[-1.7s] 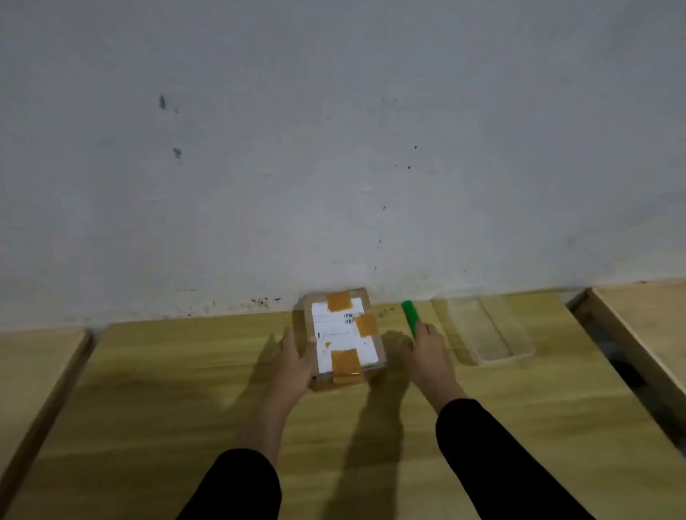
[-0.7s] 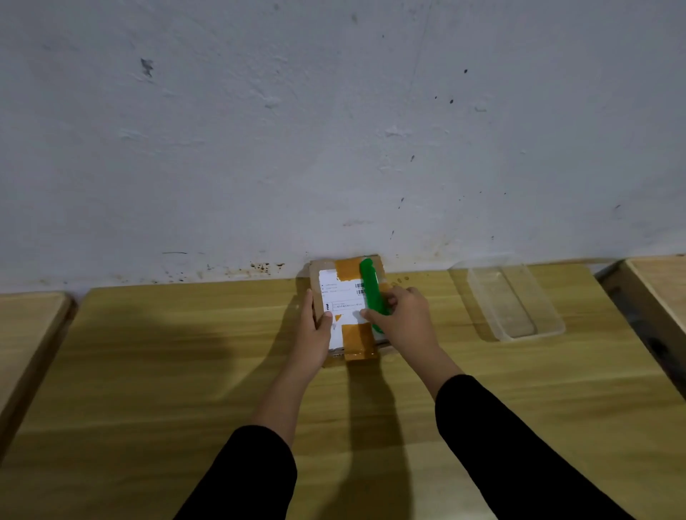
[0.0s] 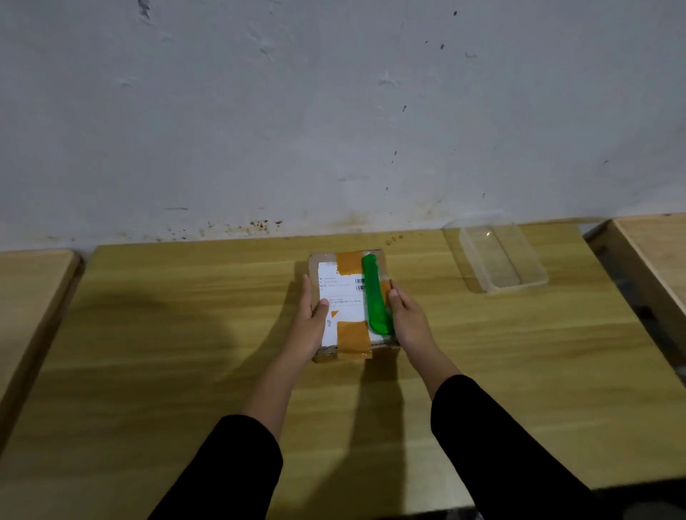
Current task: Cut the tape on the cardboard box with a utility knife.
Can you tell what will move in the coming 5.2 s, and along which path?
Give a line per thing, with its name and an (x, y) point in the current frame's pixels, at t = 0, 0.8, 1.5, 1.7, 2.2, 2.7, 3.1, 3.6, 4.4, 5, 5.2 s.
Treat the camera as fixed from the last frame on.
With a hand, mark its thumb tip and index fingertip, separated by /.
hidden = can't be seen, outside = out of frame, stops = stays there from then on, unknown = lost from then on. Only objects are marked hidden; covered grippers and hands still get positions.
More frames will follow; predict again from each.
taped cardboard box: (352, 303) (350, 346) (345, 335) (345, 335) (349, 336) (344, 335) (345, 332) (347, 332) (349, 330) (375, 340) (382, 341)
green utility knife: (375, 294) (418, 325) (413, 309) (414, 310) (413, 304) (421, 314) (418, 319) (420, 326) (453, 345) (448, 315) (452, 313)
left hand: (328, 295)/(305, 270) (325, 329)/(316, 301) (306, 328)/(284, 319) (306, 326)/(285, 316) (323, 328)/(271, 314) (312, 319)/(277, 297) (311, 317)/(275, 299) (310, 317)/(274, 299) (311, 322)/(273, 309) (366, 345)/(322, 334) (383, 356)/(352, 307)
right hand: (394, 288)/(392, 277) (412, 343)/(413, 324) (410, 328)/(414, 307) (411, 327)/(415, 305) (421, 318)/(417, 291) (427, 324)/(420, 297) (426, 328)/(421, 299) (432, 335)/(418, 304) (465, 359)/(457, 328) (459, 328)/(454, 300) (462, 326)/(458, 298)

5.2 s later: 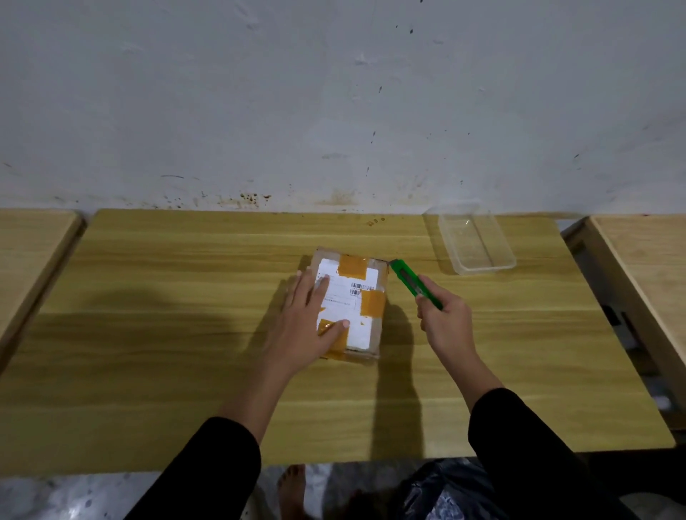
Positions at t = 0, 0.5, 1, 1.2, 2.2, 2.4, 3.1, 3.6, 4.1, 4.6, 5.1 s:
taped cardboard box: (347, 303) (347, 293) (347, 294) (347, 293) (352, 293) (351, 293) (350, 292) (350, 293) (350, 294) (351, 293) (327, 294)
green utility knife: (415, 283) (408, 289) (410, 307) (414, 322) (432, 297) (421, 296) (408, 288) (405, 287) (410, 301) (433, 322) (425, 309)
left hand: (347, 316)/(323, 272) (354, 305)/(324, 269) (354, 303)/(324, 269) (353, 304)/(323, 270) (385, 306)/(370, 267) (385, 302)/(367, 267) (386, 298)/(364, 264) (386, 298)/(365, 264) (387, 298)/(364, 264) (386, 300)/(364, 265) (328, 303)/(298, 270)
right hand: (423, 294)/(421, 270) (414, 297)/(414, 276) (423, 320)/(415, 299) (431, 338)/(421, 315) (440, 307)/(442, 284) (430, 304)/(432, 284) (415, 306)/(417, 277) (414, 303)/(414, 275) (421, 322)/(419, 292) (443, 338)/(440, 309) (432, 318)/(435, 297)

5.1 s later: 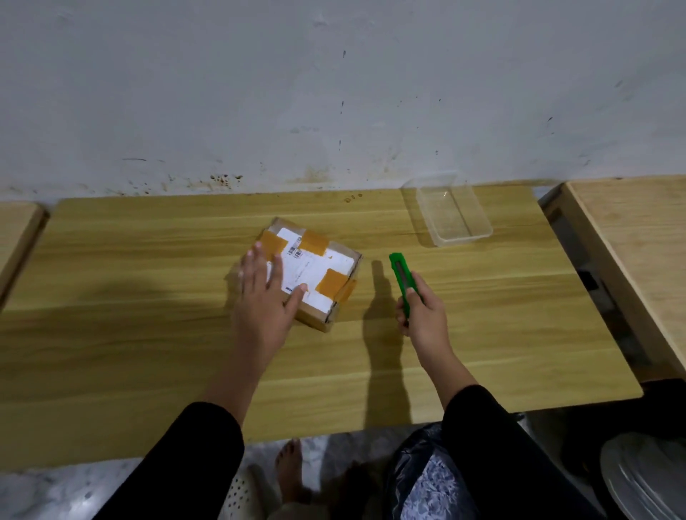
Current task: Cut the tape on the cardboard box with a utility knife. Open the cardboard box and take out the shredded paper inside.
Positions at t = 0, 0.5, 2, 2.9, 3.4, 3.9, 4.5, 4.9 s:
taped cardboard box: (303, 272) (291, 257) (294, 254) (292, 285) (292, 285) (294, 284) (293, 286) (288, 272)
green utility knife: (404, 282) (381, 268) (369, 210) stops
left hand: (304, 281)/(273, 249) (267, 261)/(254, 248) (262, 237)/(258, 219) (283, 322)/(235, 276) (282, 321)/(234, 279) (279, 321)/(232, 279) (278, 315)/(234, 281) (224, 237)/(211, 215)
right hand: (409, 290)/(412, 269) (379, 282)/(387, 255) (329, 205)/(324, 198) (320, 306)/(317, 295) (320, 296)/(317, 293) (316, 297)/(315, 296) (318, 277)/(314, 278) (308, 213)/(304, 202)

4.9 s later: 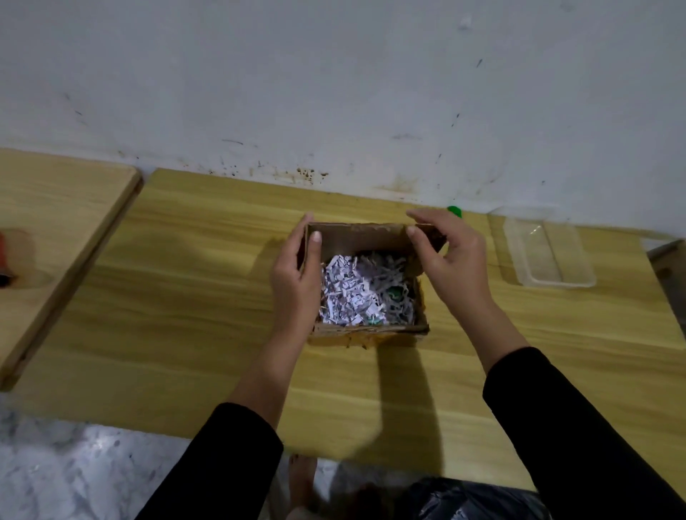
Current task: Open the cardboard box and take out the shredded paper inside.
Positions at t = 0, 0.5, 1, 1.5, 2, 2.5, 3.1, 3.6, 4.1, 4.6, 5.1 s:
taped cardboard box: (368, 284) (364, 263) (368, 283) (367, 273) stops
bunch of white shredded paper: (364, 291) (364, 291) (364, 291) (364, 291) (366, 302) (364, 309) (365, 305) (362, 307) (360, 307) (362, 304) (364, 296)
small mint-green bottles: (396, 293) (396, 293) (396, 293) (396, 293) (380, 313) (366, 330) (370, 326) (366, 331) (363, 327) (362, 317) (368, 311)
left hand: (318, 238)/(308, 213) (308, 189)/(285, 162) (320, 215)/(298, 185) (370, 312)/(364, 255) (354, 334)/(371, 264) (345, 332)/(365, 272) (348, 323)/(358, 267) (339, 326)/(361, 269) (333, 331)/(356, 283) (350, 331)/(364, 273) (358, 322)/(372, 261)
right hand: (410, 229)/(407, 216) (425, 196)/(439, 167) (439, 224)/(453, 206) (377, 298)/(390, 262) (365, 334)/(377, 263) (370, 333)/(372, 267) (369, 336)/(366, 269) (370, 330)/(370, 271) (370, 329)/(365, 276) (351, 326)/(363, 268) (348, 322)/(364, 259)

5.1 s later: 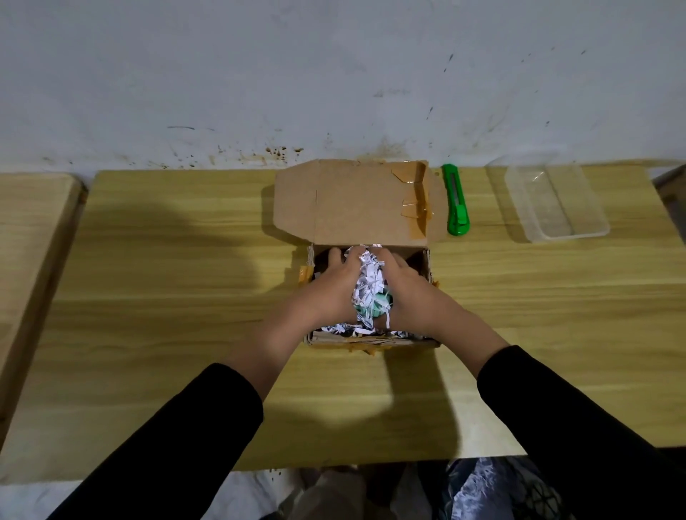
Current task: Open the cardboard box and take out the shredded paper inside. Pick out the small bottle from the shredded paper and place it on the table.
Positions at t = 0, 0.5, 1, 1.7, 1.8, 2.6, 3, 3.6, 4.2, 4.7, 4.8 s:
taped cardboard box: (368, 255) (368, 255) (368, 255) (368, 255) (368, 255) (368, 255) (368, 255) (368, 255) (347, 258) (333, 266) (332, 264)
bunch of white shredded paper: (370, 289) (373, 280) (380, 262) (608, 322) (595, 340) (580, 336) (586, 341) (609, 339) stops
small mint-green bottles: (376, 305) (380, 301) (393, 276) (662, 344) (644, 359) hidden hidden hidden hidden hidden hidden
left hand: (366, 317)/(371, 245) (375, 310)/(375, 237) (385, 304)/(385, 212) (638, 364)/(652, 279) (635, 378)/(645, 298) (604, 351)/(608, 302) (619, 335)/(621, 302) (309, 252)/(285, 230) (308, 269)/(309, 261) (306, 289)/(290, 278) (305, 287)/(289, 277)
right hand: (357, 321)/(362, 246) (360, 318)/(371, 238) (366, 300)/(377, 214) (631, 359)/(661, 283) (618, 373)/(636, 302) (657, 365)/(657, 306) (663, 335)/(660, 295) (422, 301)/(402, 292) (404, 288)/(387, 272) (416, 278)/(400, 270) (414, 281)/(396, 273)

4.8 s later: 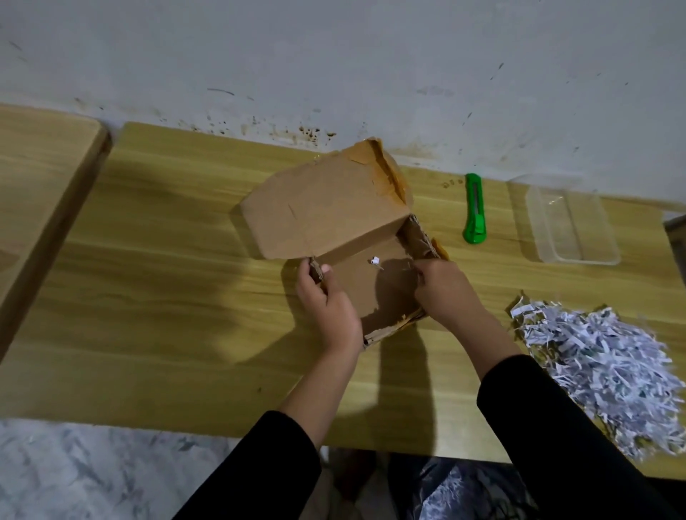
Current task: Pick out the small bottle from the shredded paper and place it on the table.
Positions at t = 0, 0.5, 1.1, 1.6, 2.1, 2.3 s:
taped cardboard box: (352, 249) (354, 243) (368, 233) (370, 231) (384, 234) (384, 234)
small white paper scrap: (374, 261) (374, 261) (366, 251) (341, 269) (486, 269) hidden
left hand: (322, 267)/(306, 255) (323, 257)/(310, 248) (315, 230)/(314, 222) (316, 229)/(314, 221) (381, 220)/(382, 211) (513, 292)/(517, 277)
right hand: (427, 279)/(409, 269) (417, 275)/(409, 274) (365, 281)/(363, 241) (349, 262)/(341, 256) (492, 273)/(492, 273) (592, 319)/(585, 308)

